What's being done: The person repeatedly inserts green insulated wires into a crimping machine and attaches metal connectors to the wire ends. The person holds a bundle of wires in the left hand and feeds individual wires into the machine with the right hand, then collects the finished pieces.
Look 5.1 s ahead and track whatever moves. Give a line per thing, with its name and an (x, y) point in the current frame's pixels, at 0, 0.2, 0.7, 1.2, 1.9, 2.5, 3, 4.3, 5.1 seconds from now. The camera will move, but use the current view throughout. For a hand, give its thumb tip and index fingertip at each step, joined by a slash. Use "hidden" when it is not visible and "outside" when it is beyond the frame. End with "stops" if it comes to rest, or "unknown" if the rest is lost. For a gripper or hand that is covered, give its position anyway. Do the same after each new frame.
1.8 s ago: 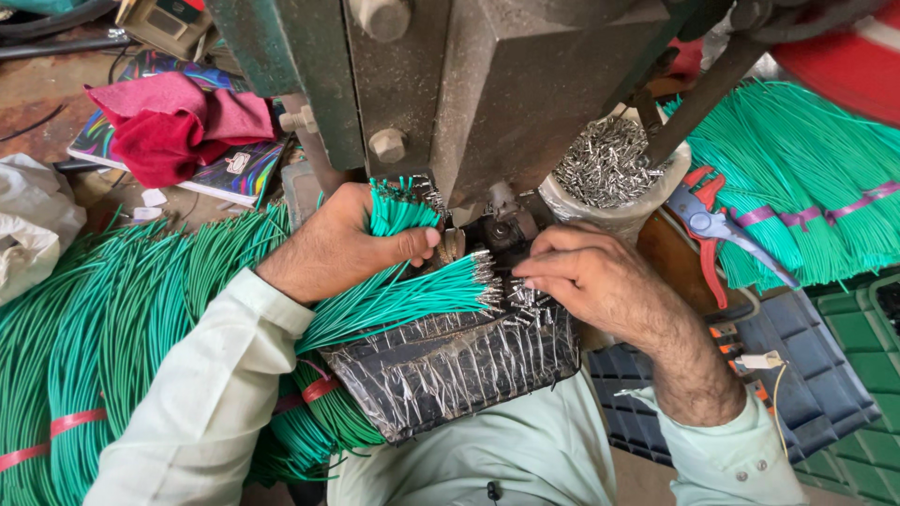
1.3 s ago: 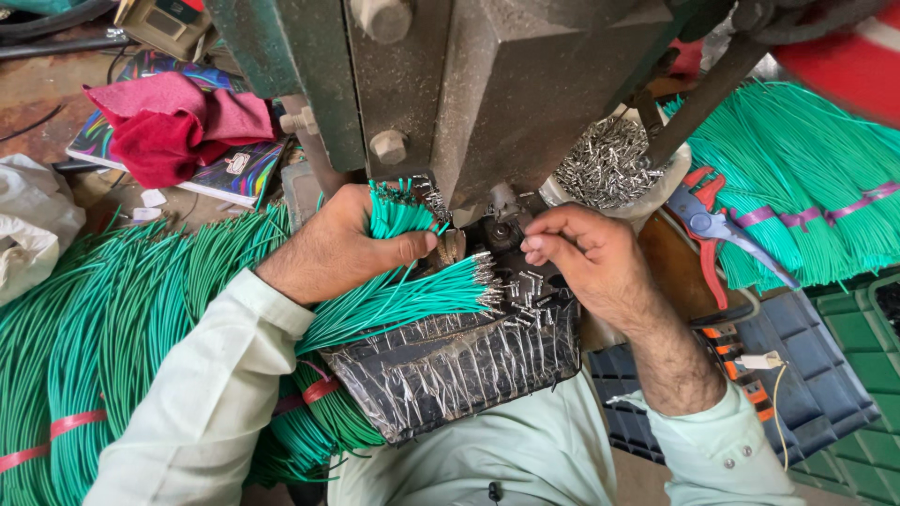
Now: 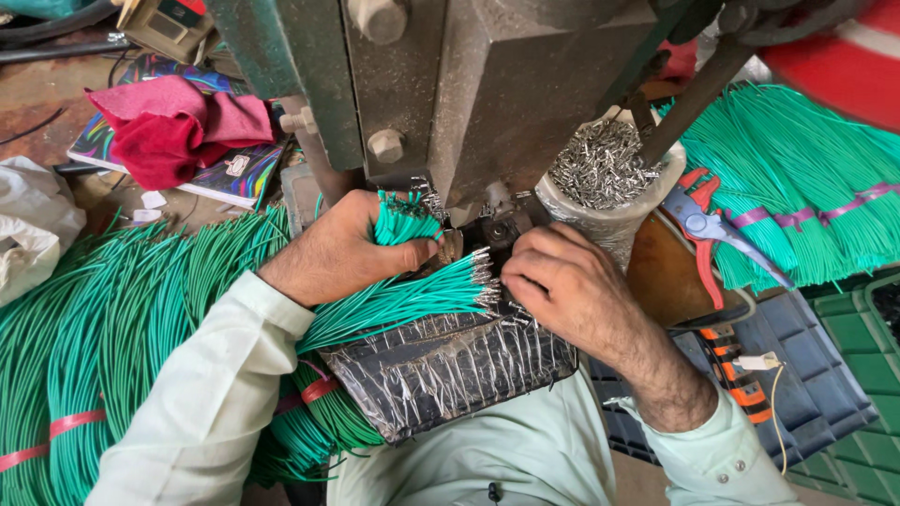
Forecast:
small metal connector: hidden (503, 234) (463, 234) (460, 231) hidden hidden hidden hidden hidden
small metal connector: hidden hidden hidden hidden hidden (504, 232) (462, 233) hidden hidden
right hand: (512, 281)/(510, 273) (531, 241)/(510, 233) (476, 235)/(475, 232) (473, 236)/(472, 229) (538, 275)/(530, 266) (532, 239)/(520, 230) (477, 237)/(479, 237) (484, 234)/(483, 231) (520, 269)/(519, 258)

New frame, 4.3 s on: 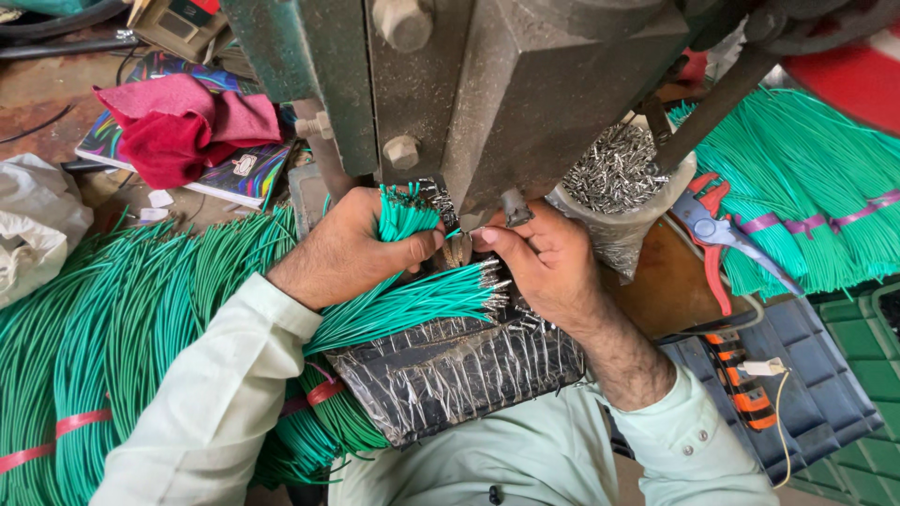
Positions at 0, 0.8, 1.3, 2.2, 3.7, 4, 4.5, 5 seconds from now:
right hand: (489, 234)/(489, 231) (525, 270)/(524, 259) (514, 237)/(505, 234) (523, 274)/(517, 262) (494, 262)/(483, 246) (531, 299)/(526, 288) (496, 238)/(495, 231) (481, 238)/(488, 239)

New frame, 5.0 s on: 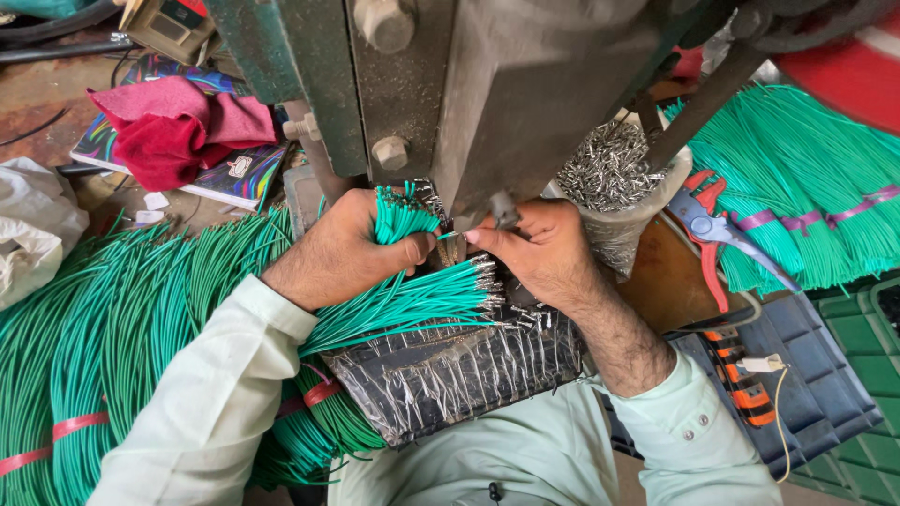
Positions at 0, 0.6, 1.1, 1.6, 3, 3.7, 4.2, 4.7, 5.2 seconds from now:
small metal connector: hidden hidden hidden hidden hidden hidden hidden (505, 227) (460, 233)
right hand: (476, 236)/(483, 237) (522, 272)/(523, 265) (525, 266)/(522, 257) (525, 230)/(521, 228) (528, 268)/(526, 261) (479, 237)/(483, 239) (540, 274)/(539, 260) (522, 232)/(512, 229) (478, 236)/(475, 229)

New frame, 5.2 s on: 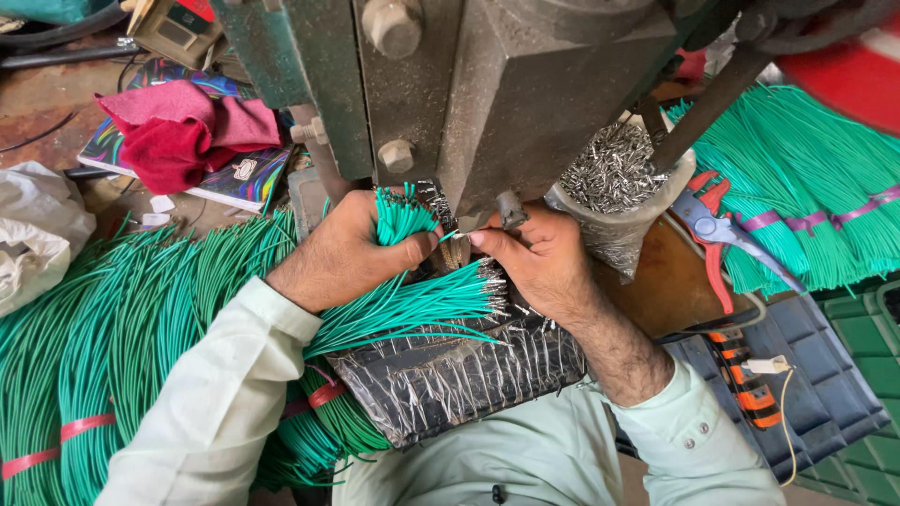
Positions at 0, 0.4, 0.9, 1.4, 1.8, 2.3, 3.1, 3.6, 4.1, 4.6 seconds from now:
small metal connector: hidden hidden hidden hidden hidden hidden hidden (517, 308) (467, 236) hidden
right hand: (479, 237)/(476, 231) (477, 235)/(479, 239) (489, 232)/(485, 227) (484, 233)/(482, 235) (513, 268)/(502, 261) (532, 256)/(525, 251) (479, 235)/(477, 235) (530, 313)/(527, 300) (504, 246)/(492, 241) (487, 234)/(483, 236)

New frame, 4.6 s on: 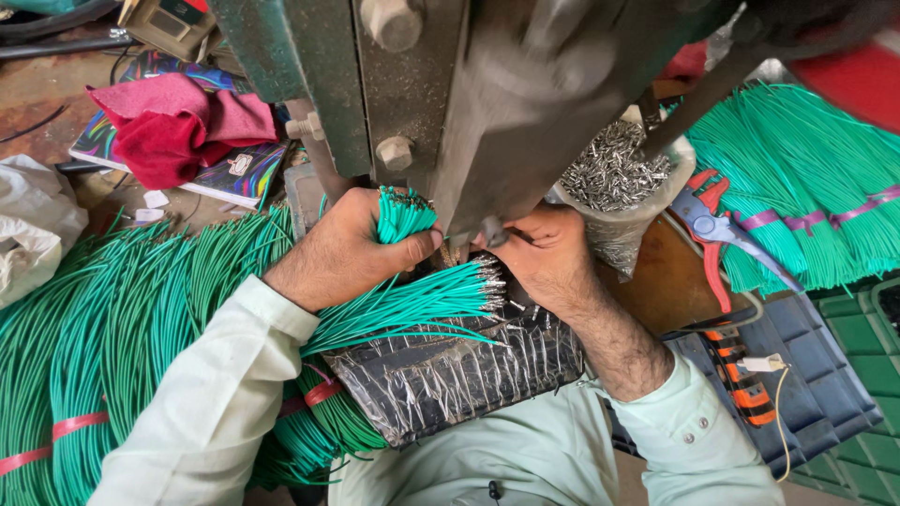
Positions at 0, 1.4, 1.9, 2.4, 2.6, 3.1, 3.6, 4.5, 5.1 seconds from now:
small metal connector: (516, 305) (516, 305) (516, 305) (516, 305) (515, 305) (471, 229) hidden hidden hidden
right hand: (484, 231)/(481, 234) (483, 232)/(479, 226) (477, 234)/(482, 235) (523, 276)/(522, 262) (533, 308)/(533, 295) (492, 236)/(485, 224) (479, 236)/(482, 236) (517, 251)/(510, 244) (484, 232)/(480, 231)

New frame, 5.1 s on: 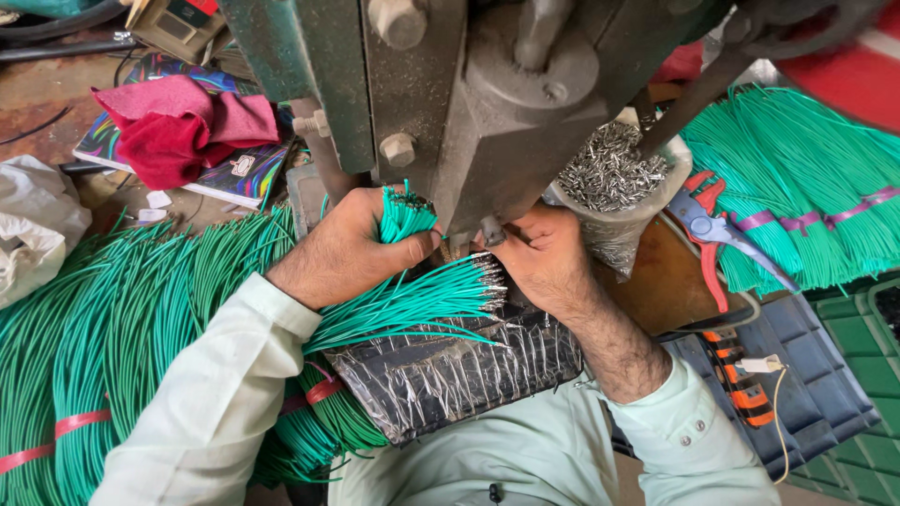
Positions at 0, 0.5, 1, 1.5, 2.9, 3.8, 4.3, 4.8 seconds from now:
small metal connector: hidden (508, 326) (473, 229) hidden hidden hidden hidden hidden
handful of metal connectors: hidden hidden hidden hidden hidden hidden (601, 177) (619, 161)
right hand: (484, 231)/(479, 230) (520, 335)/(514, 320) (494, 236)/(489, 224) (483, 229)/(480, 230) (477, 235)/(478, 234) (560, 313)/(556, 307) (611, 178)/(612, 151) (621, 168)/(615, 159)

